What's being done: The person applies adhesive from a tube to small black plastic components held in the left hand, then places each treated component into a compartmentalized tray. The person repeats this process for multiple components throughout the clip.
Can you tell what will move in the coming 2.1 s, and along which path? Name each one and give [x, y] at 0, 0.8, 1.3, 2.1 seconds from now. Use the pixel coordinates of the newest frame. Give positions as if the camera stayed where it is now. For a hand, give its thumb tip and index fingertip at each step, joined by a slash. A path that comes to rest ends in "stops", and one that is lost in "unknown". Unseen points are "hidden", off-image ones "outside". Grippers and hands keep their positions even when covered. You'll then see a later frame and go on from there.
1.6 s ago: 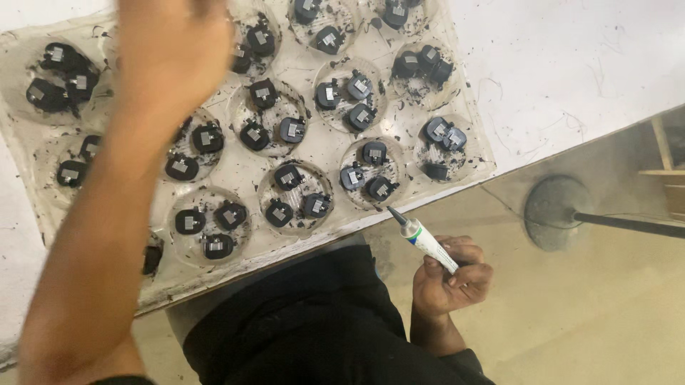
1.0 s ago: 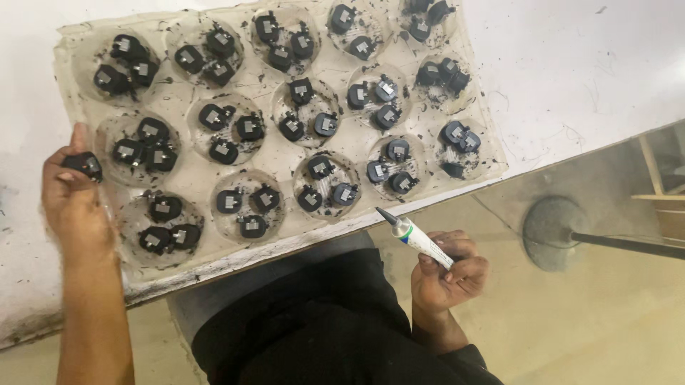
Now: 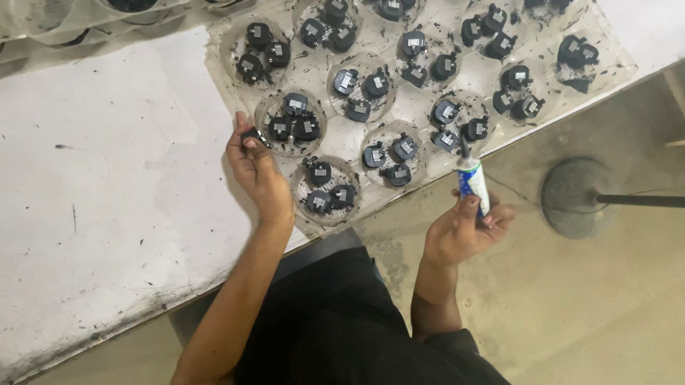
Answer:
white and blue adhesive tube: [472, 184] [349, 273] [313, 290] [305, 294]
clear tray of small black components: [417, 73] [409, 61] stops
small black plastic component: [255, 138] [228, 276] [212, 297] [212, 294]
left hand: [250, 141]/[248, 125] [251, 274]/[208, 260] [222, 301]/[192, 284] [225, 304]/[195, 280]
right hand: [475, 202]/[488, 218] [355, 271]/[391, 286] [322, 284]/[354, 303] [325, 288]/[342, 312]

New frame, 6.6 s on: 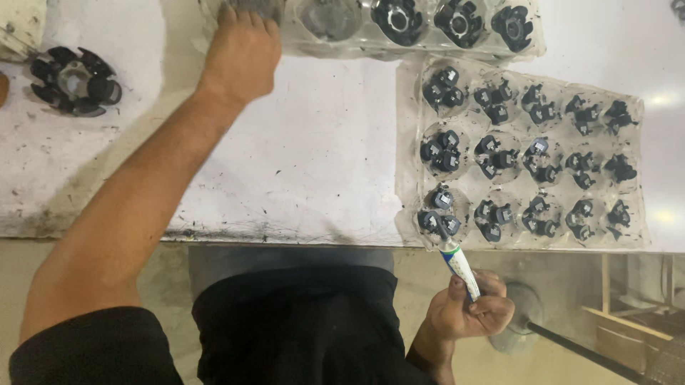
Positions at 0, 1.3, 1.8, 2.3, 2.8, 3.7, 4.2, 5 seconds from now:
white and blue adhesive tube: [459, 267] [379, 150] [419, 164] [451, 196] [453, 240] [326, 269] [324, 278] [328, 280]
large clear tray of black stator rings: [391, 21] [319, 61] [313, 84] [308, 79] [302, 71] stops
black stator ring with metal center: hidden hidden [242, 22] [238, 20] [243, 7] [170, 229] [214, 254] [223, 244]
left hand: [259, 54]/[254, 35] [159, 52]/[155, 37] [198, 201]/[179, 170] [201, 16]/outside [237, 13]/outside [128, 241]/[159, 186] [192, 279]/[231, 232] [199, 263]/[235, 221]
right hand: [460, 277]/[478, 301] [392, 169]/[403, 185] [429, 172]/[445, 183] [454, 211]/[464, 220] [452, 254]/[469, 269] [331, 273]/[365, 291] [346, 275]/[365, 305] [348, 279]/[366, 311]

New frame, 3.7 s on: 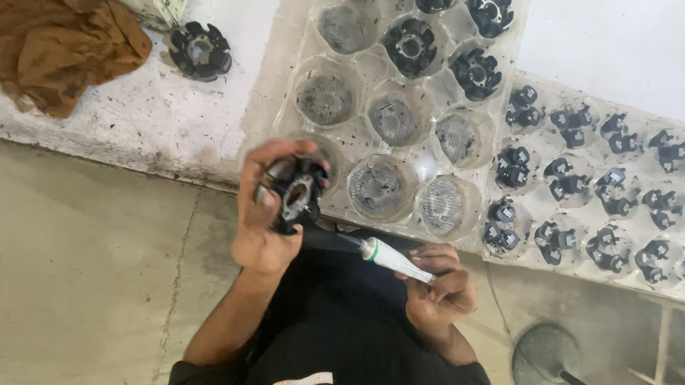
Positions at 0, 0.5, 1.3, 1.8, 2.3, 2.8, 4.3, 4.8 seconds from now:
white and blue adhesive tube: [394, 260] [394, 267] [397, 269] [395, 269] [402, 267] [400, 269] [471, 257] [428, 259]
black stator ring with metal center: [294, 194] [328, 220] [333, 214] [322, 212] [332, 218] [332, 218] [347, 33] [347, 33]
left hand: [267, 196]/[288, 157] [316, 234]/[342, 204] [316, 224]/[343, 197] [281, 208]/[313, 185] [295, 208]/[326, 181] [294, 200]/[330, 184] unknown
right hand: [398, 265]/[430, 286] [415, 268]/[432, 298] [416, 272]/[433, 303] [413, 274]/[431, 299] [420, 271]/[436, 302] [418, 275]/[436, 303] [472, 268]/[492, 294] [429, 270]/[462, 287]

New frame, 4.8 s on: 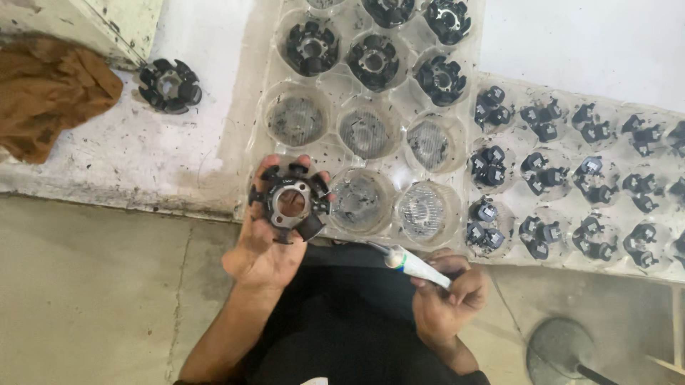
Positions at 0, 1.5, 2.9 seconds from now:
white and blue adhesive tube: [415, 266] [390, 288] [400, 282]
black stator ring with metal center: [290, 202] [320, 242] [325, 235]
left hand: [268, 235]/[278, 157] [305, 255]/[322, 223] [283, 216]/[321, 198]
right hand: [417, 278]/[451, 291] [409, 288]/[430, 318] [412, 289]/[439, 316]

